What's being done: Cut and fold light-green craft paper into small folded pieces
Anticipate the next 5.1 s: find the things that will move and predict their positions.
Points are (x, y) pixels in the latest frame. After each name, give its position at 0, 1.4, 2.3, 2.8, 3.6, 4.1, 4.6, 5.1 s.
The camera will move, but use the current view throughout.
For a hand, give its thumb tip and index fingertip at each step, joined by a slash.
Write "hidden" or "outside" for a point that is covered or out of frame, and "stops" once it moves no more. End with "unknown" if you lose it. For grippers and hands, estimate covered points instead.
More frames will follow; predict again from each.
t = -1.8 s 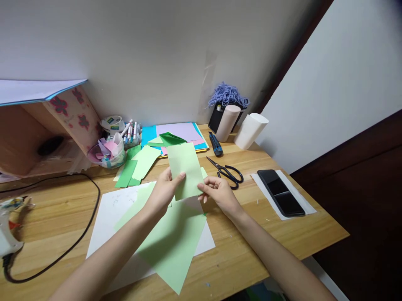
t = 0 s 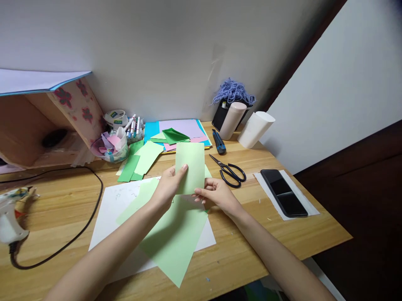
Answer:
black scissors: (228, 171) (224, 169) (217, 178) (214, 178) (214, 178) (214, 177) (212, 178) (199, 198)
light-green paper rectangle: (190, 168) (172, 148) (190, 162) (189, 168) (188, 168) (189, 166) (183, 160) (173, 149)
left hand: (189, 165)/(192, 173) (172, 154)/(169, 164) (188, 167)/(188, 170) (190, 180)/(186, 185) (190, 180)/(187, 183) (192, 173)/(191, 177) (187, 167)/(185, 171) (177, 159)/(172, 168)
right hand: (195, 190)/(195, 190) (229, 178)/(229, 172) (201, 179)/(207, 180) (199, 184)/(207, 182) (199, 183)/(207, 181) (198, 184)/(207, 180) (208, 172)/(204, 181) (205, 191)/(190, 204)

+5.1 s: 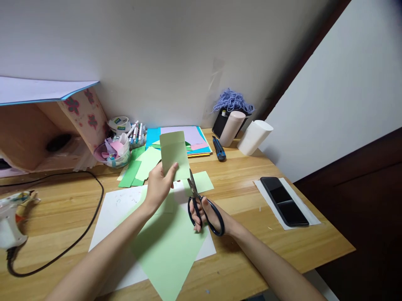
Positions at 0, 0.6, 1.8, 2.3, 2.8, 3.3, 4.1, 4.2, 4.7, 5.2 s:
black scissors: (199, 205) (199, 204) (200, 202) (201, 200) (201, 199) (201, 200) (203, 199) (203, 199) (205, 199) (206, 198)
light-green paper rectangle: (175, 156) (176, 157) (179, 159) (183, 163) (183, 164) (183, 163) (187, 167) (187, 167) (190, 169) (191, 171)
left hand: (178, 165)/(173, 174) (180, 167)/(175, 176) (184, 168)/(178, 179) (187, 171)/(181, 181) (186, 172)/(180, 183) (187, 172)/(181, 182) (191, 175)/(184, 186) (191, 175)/(185, 186) (194, 178)/(187, 189) (196, 178)/(190, 191)
right hand: (206, 198)/(191, 211) (199, 198)/(191, 206) (195, 200)/(194, 209) (198, 198)/(194, 207) (202, 194)/(193, 205) (199, 196)/(193, 206) (200, 193)/(194, 204) (199, 193)/(194, 204) (202, 193)/(191, 201) (202, 193)/(194, 200)

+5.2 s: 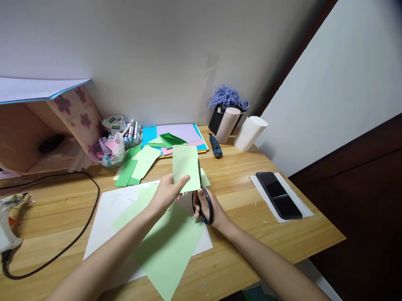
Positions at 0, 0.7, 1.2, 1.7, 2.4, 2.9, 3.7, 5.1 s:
black scissors: (202, 195) (204, 193) (204, 192) (201, 201) (199, 203) (200, 204) (199, 203) (198, 198)
light-green paper rectangle: (187, 168) (189, 171) (189, 171) (166, 180) (164, 182) (164, 181) (162, 180) (175, 166)
left hand: (191, 176)/(186, 188) (195, 178)/(188, 190) (191, 178)/(185, 187) (160, 191)/(147, 185) (161, 192)/(149, 193) (161, 193)/(149, 194) (156, 193)/(148, 195) (172, 167)/(164, 167)
right hand: (197, 189)/(190, 197) (201, 187)/(196, 198) (206, 185)/(197, 197) (207, 198)/(197, 212) (206, 200)/(197, 214) (207, 200)/(197, 215) (201, 204)/(199, 213) (203, 193)/(192, 204)

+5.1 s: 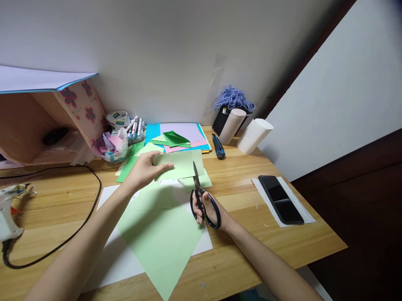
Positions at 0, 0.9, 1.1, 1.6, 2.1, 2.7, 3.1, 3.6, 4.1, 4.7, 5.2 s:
black scissors: (200, 197) (201, 197) (200, 196) (200, 196) (201, 196) (203, 194) (223, 176) (211, 183) (208, 187) (208, 189) (211, 193)
light-green paper rectangle: (178, 165) (179, 167) (179, 168) (180, 171) (180, 173) (180, 174) (168, 172) (168, 165) (192, 170) (196, 168) (195, 169)
light-green paper scrap: (157, 197) (157, 197) (157, 197) (157, 197) (157, 197) (157, 197) (157, 197) (157, 197) (157, 197) (157, 197) (155, 206)
left hand: (176, 166)/(167, 165) (176, 170)/(167, 169) (177, 170)/(168, 168) (178, 173)/(170, 170) (180, 177)/(173, 174) (180, 176)/(174, 174) (169, 171)/(160, 168) (168, 165)/(161, 163) (188, 168)/(183, 164) (194, 165)/(189, 162) (157, 200)/(156, 188)
right hand: (207, 193)/(194, 203) (200, 192)/(195, 200) (197, 193)/(193, 201) (199, 192)/(193, 201) (200, 193)/(193, 200) (198, 190)/(194, 197) (208, 184)/(219, 179) (212, 188)/(215, 186) (210, 190)/(212, 188) (213, 190)/(210, 189) (200, 196)/(207, 191)

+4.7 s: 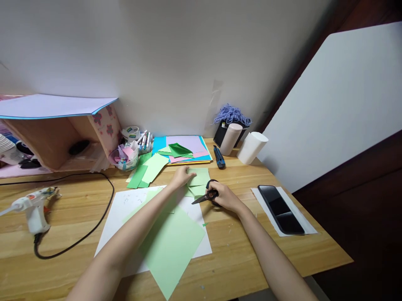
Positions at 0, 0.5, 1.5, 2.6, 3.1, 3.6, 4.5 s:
black scissors: (208, 195) (211, 197) (167, 177) (218, 173) (224, 178) (233, 182) (233, 182)
large light-green paper sheet: (169, 242) (169, 242) (169, 242) (167, 233) (175, 145) (186, 142) (186, 142)
light-green paper scrap: (170, 207) (162, 204) (140, 187) (127, 150) stops
left hand: (197, 173)/(192, 171) (163, 203)/(162, 193) (142, 183)/(146, 187) (160, 211)/(156, 191) (159, 137)/(159, 140) (172, 129)/(174, 132) (174, 151)/(169, 146)
right hand: (214, 197)/(210, 195) (200, 201)/(207, 197) (155, 180)/(163, 178) (217, 175)/(218, 173) (227, 180)/(228, 177) (206, 152)/(207, 136) (197, 141)/(194, 140)

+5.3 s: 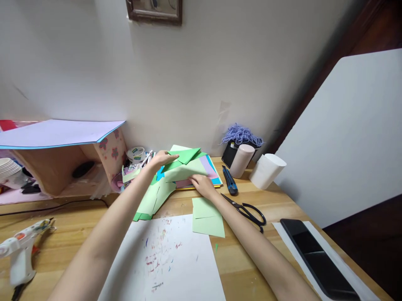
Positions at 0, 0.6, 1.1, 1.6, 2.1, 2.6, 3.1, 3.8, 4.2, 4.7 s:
light-green paper rectangle: (206, 208) (201, 202) (177, 216) (179, 220) (194, 212) (200, 217) (200, 217) (191, 207) (193, 212) (187, 210)
light-green paper rectangle: (209, 227) (209, 227) (209, 227) (209, 227) (195, 224) (213, 234) (213, 234) (204, 219) (200, 231) (200, 231)
large light-green paper sheet: (185, 167) (193, 168) stops
left hand: (178, 156)/(172, 158) (197, 208)/(194, 193) (173, 218)/(176, 217) (173, 221)/(170, 215) (169, 221)/(168, 212) (162, 219)/(161, 206) (180, 227)/(183, 215) (186, 204)/(184, 207) (189, 208)/(193, 211) (185, 205)/(191, 205)
right hand: (191, 179)/(187, 180) (205, 207)/(206, 203) unknown

